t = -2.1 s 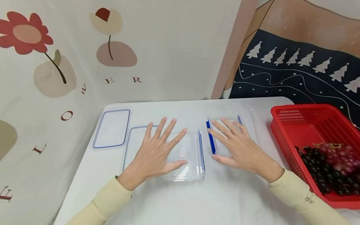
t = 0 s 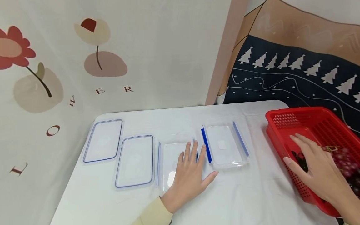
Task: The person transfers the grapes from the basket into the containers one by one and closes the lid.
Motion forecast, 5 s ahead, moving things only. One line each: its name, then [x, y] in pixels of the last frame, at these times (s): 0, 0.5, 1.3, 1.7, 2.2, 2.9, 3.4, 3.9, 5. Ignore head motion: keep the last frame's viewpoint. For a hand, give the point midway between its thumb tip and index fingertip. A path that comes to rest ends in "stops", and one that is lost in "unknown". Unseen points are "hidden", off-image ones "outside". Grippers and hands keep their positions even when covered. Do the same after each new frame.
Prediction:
red grape bunch with green stem: [344, 161] [344, 161] [344, 161] [344, 161] [321, 151] [332, 157] [336, 152] [334, 149] hidden
right hand: [283, 148] [299, 145] [319, 142] [325, 144] [331, 152] [346, 148] [352, 143] outside [320, 143]

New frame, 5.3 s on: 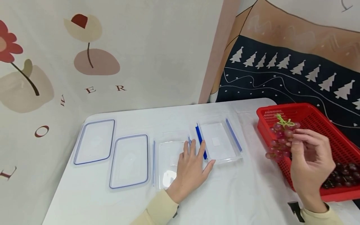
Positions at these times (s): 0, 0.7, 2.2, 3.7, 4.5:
red grape bunch with green stem: [282, 139] [242, 135] [216, 153] [218, 154] [212, 154]
right hand: [291, 137] [245, 134] [208, 153] [212, 147] [204, 151]

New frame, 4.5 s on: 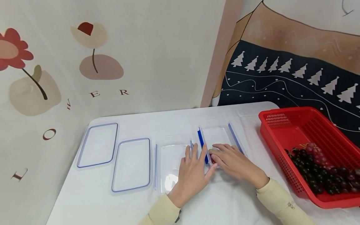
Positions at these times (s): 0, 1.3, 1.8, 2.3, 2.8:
red grape bunch with green stem: [214, 157] [225, 157] stops
right hand: [206, 154] [246, 150] [267, 148] [289, 147] [313, 151]

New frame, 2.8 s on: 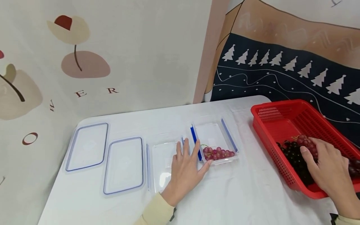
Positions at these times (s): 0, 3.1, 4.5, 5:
dark purple grape bunch: [354, 167] hidden [287, 142] [253, 137]

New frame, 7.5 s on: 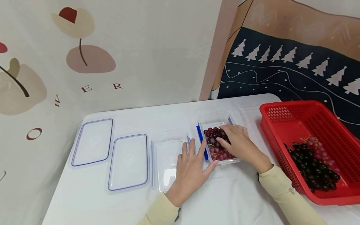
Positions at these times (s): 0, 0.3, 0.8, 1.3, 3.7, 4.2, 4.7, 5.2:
red grape bunch with yellowish stem: [319, 152] [319, 152] [319, 152] [319, 152] hidden hidden [323, 147] [329, 136]
right hand: [214, 133] [210, 135] [207, 137] [218, 137] unknown

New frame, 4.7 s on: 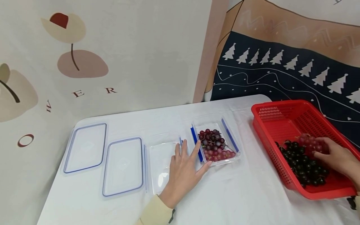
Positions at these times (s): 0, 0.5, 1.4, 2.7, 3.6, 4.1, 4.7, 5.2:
red grape bunch with yellowish stem: [312, 144] [317, 133] [281, 135] [222, 125] [206, 123] [205, 127] [208, 125] [205, 126]
right hand: [316, 147] [316, 135] [276, 136] [220, 126] [205, 124] [203, 126] [214, 128] [202, 128]

